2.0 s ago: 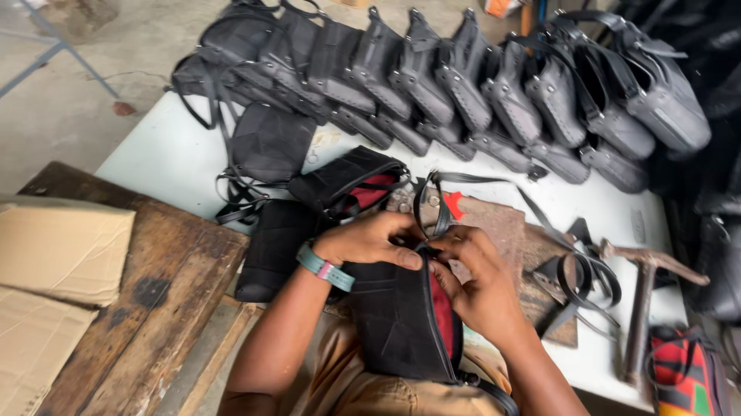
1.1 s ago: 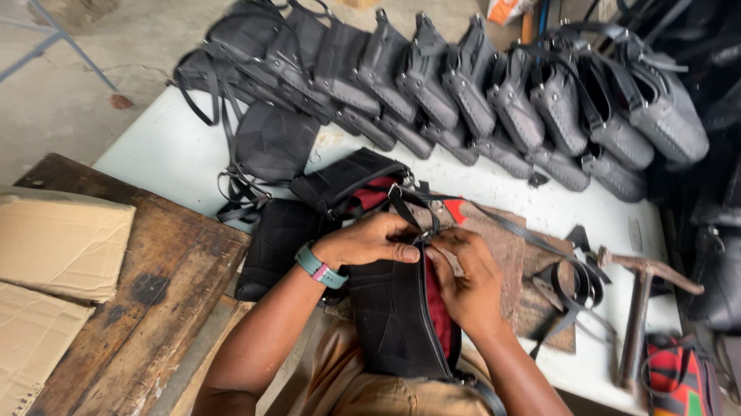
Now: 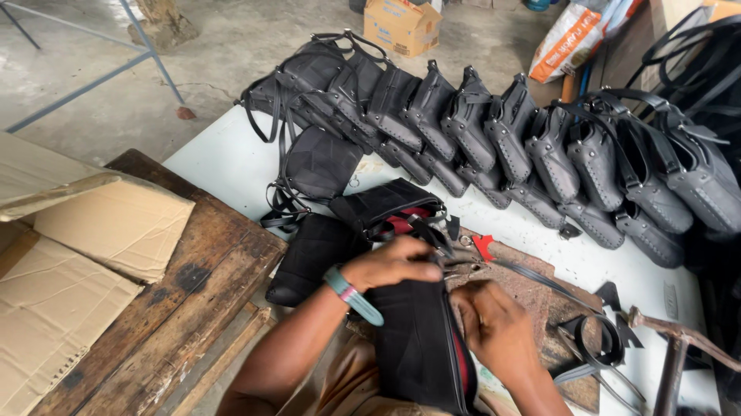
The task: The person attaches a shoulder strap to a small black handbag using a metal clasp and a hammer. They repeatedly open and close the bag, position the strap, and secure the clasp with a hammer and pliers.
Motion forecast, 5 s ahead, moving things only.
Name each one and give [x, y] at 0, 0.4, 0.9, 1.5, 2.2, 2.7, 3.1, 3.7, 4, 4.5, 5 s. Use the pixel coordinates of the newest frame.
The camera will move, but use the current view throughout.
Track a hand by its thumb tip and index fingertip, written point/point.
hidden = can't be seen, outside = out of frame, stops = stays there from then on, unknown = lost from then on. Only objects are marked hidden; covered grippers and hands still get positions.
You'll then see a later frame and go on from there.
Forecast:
black handbag with red lining: [421, 341] [410, 322] [459, 233] [439, 112] [384, 131] [572, 234] [575, 236] [568, 237] stops
black handbag with red lining: [388, 209] [388, 209] [388, 209] [388, 209] [388, 209] [388, 209] [388, 209] [388, 209] [386, 215] [458, 182] [474, 345]
left hand: [435, 275]/[439, 266] [423, 253]/[419, 246] [451, 294]/[472, 272] [411, 113]/[362, 62] [392, 111]/[403, 70] [575, 210]/[583, 169] [560, 211]/[552, 162] [340, 253]/[333, 227] [341, 267]/[336, 238] [368, 258]/[351, 198] [462, 348]/[470, 283]
right hand: [462, 300]/[458, 293] [451, 313]/[459, 312] [506, 246]/[504, 246] [417, 312]/[430, 236] [591, 357]/[576, 345] [662, 275]/[721, 234] [583, 297]/[615, 258] [450, 260]/[455, 238] [396, 254]/[397, 224] [468, 229]/[474, 218] [477, 362]/[491, 326]

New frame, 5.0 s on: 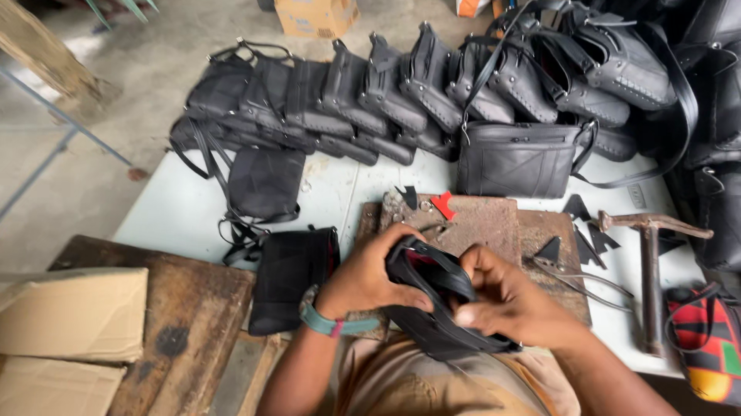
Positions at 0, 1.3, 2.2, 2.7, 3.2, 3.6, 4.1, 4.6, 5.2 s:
black handbag with red lining: [446, 303] [419, 288] [417, 278] [418, 284] [415, 274] [416, 281] [392, 282] [385, 272] [424, 286]
left hand: [433, 311]/[427, 242] [392, 299]/[375, 235] [394, 297]/[361, 245] [395, 315]/[357, 237] [492, 303]/[484, 292] [482, 287]/[481, 283] [459, 289]/[460, 271] [443, 273]/[439, 264] [381, 260]/[366, 234]
right hand: [457, 317]/[462, 277] [663, 149]/[679, 135] [628, 283]/[641, 233] [492, 307]/[507, 279] [492, 307]/[504, 278] [479, 321]/[501, 288] [454, 312]/[474, 296] [449, 303]/[472, 289] [450, 310]/[469, 274]

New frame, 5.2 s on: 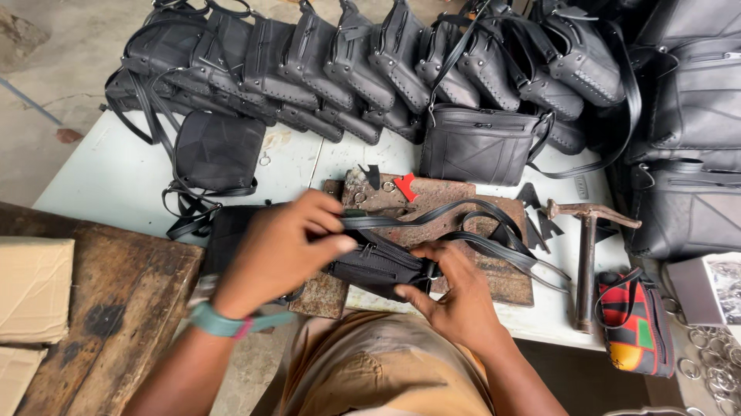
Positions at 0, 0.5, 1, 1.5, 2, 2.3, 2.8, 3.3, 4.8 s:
black handbag with red lining: [376, 263] [566, 82] [513, 168] [505, 169] stops
black handbag with red lining: [237, 243] [237, 243] [242, 255] [244, 270] [255, 300] [341, 320] [348, 335] [336, 302] [367, 266]
left hand: [334, 236]/[320, 209] [269, 212]/[254, 200] [252, 218]/[246, 190] [265, 248]/[251, 210] [254, 300]/[223, 255] [345, 335]/[331, 257] [351, 379]/[341, 286] [331, 276]/[326, 243] [379, 299]/[362, 259]
right hand: [401, 288]/[421, 253] [625, 111]/[662, 77] [575, 163]/[607, 131] [446, 216]/[448, 212] [349, 314]/[341, 300] [403, 347]/[383, 310] [351, 369]/[337, 347] [481, 298]/[452, 234] [428, 336]/[433, 297]

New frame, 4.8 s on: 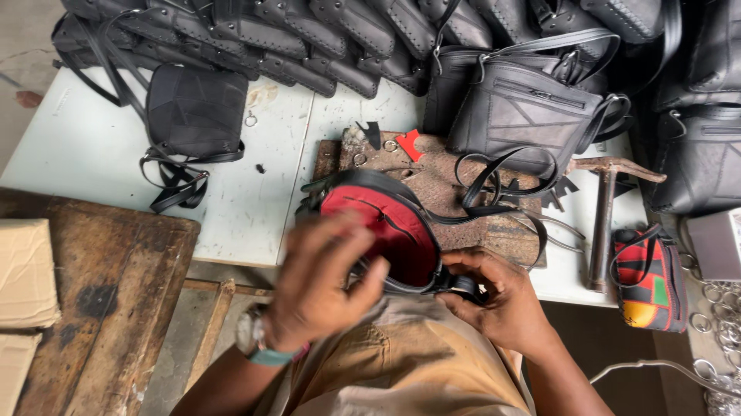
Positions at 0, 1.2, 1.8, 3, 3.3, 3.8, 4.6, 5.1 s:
black handbag with red lining: [376, 235] [373, 250] [399, 247] [404, 235] [403, 236] [407, 229] [410, 235] [417, 236]
left hand: [391, 270]/[373, 229] [318, 238]/[351, 192] [364, 213]/[388, 171] [388, 190]/[398, 170] [391, 192]/[401, 161] [387, 138]/[394, 140] [398, 170]/[412, 163] [389, 156]/[405, 156]
right hand: [440, 302]/[445, 262] [497, 323]/[449, 268] [401, 224]/[396, 203] [410, 170]/[415, 163] [413, 173]/[414, 168] [410, 172]/[414, 164] [411, 165]/[408, 156] [424, 172]/[422, 167]

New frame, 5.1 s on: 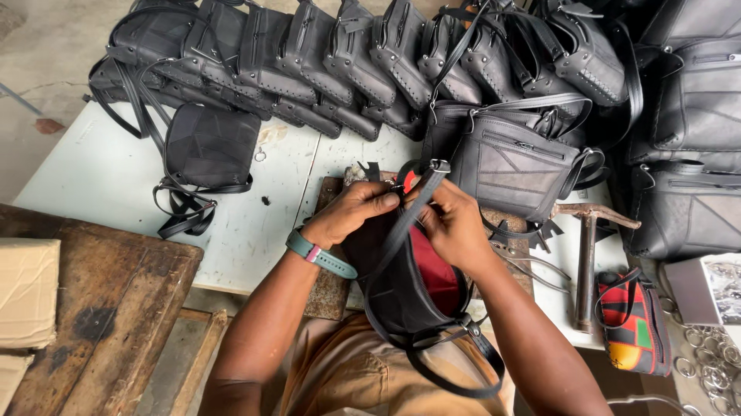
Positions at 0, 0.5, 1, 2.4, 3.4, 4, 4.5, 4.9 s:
black handbag with red lining: [411, 272] [405, 243] [417, 167] [347, 78] [363, 134] stops
black handbag with red lining: [211, 148] [211, 148] [211, 148] [211, 148] [207, 142] [239, 149] [360, 231] [379, 247]
left hand: [387, 196]/[401, 197] [338, 256]/[343, 221] [359, 181]/[383, 126] [295, 72]/[279, 56] [209, 141]/[177, 124] [214, 203]/[219, 192] [297, 278]/[293, 258] [308, 290]/[292, 246]
right hand: [418, 212]/[417, 207] [447, 209]/[444, 212] [481, 198]/[507, 140] [601, 32]/outside [407, 240]/[402, 208] [406, 228]/[415, 172] [411, 241]/[431, 205] [418, 263]/[451, 230]

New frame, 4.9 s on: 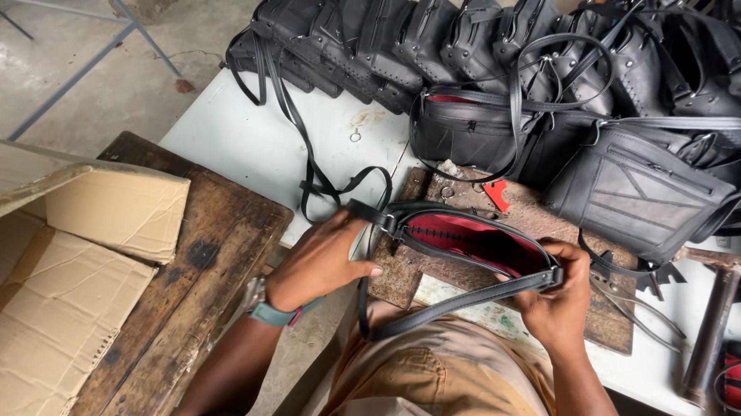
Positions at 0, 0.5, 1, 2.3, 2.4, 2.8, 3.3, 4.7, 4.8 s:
black handbag with red lining: [469, 248] [467, 254] [438, 258] [442, 270] [443, 264] [448, 272] [455, 273] [459, 315] [461, 315]
left hand: [386, 273]/[378, 229] [427, 227]/[431, 182] [416, 219]/[418, 198] [446, 202]/[442, 200] [445, 194]/[442, 197] [447, 195]/[442, 203] [449, 206]/[443, 210] [453, 277]/[476, 251] [454, 275]/[482, 252]
right hand: [501, 275]/[546, 249] [469, 321]/[526, 284] [517, 357]/[526, 344] [467, 226]/[467, 208] [467, 218]/[467, 204] [470, 220]/[468, 212] [473, 224]/[469, 212] [471, 299]/[480, 290] [469, 296]/[483, 281]

